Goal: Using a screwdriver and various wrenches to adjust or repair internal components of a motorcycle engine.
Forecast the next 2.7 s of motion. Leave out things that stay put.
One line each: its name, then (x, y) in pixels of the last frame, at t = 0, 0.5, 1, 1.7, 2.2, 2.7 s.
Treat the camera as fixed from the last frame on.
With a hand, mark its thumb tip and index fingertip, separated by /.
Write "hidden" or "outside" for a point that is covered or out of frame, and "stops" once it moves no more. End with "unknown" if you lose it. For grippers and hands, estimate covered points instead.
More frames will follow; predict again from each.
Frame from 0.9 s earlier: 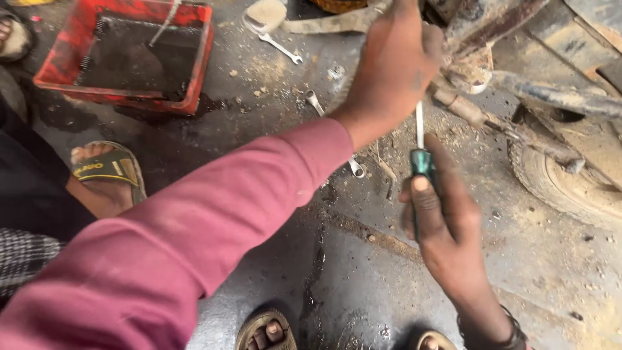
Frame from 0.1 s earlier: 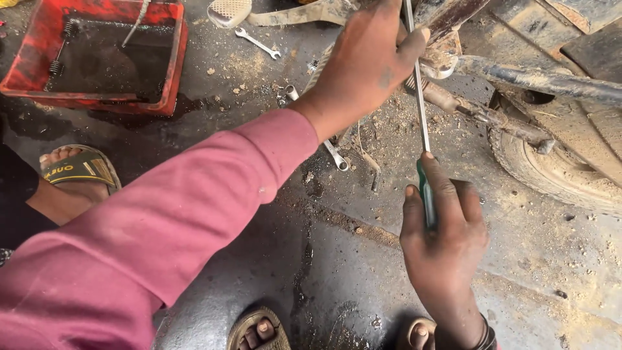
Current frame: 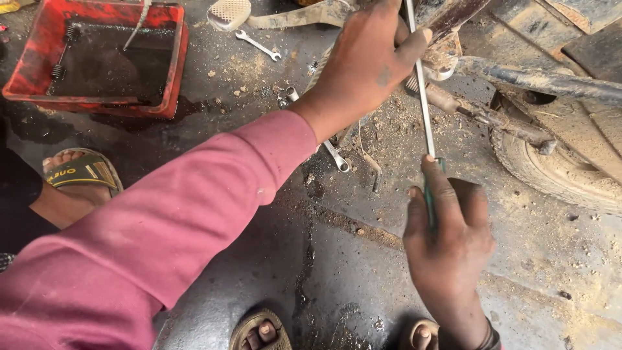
green-handled screwdriver: (431, 146) (474, 119) (443, 150) (445, 144) (444, 139) (431, 146)
left hand: (424, 30)/(415, 14) (432, 4)/(426, 11) (437, 29)/outside outside/(426, 11) (444, 30)/(422, 35) (439, 13)/(427, 23)
right hand: (420, 192)/(438, 159) (476, 174)/(486, 151) (423, 194)/(461, 159) (427, 181)/(457, 153) (426, 179)/(453, 158) (419, 178)/(445, 154)

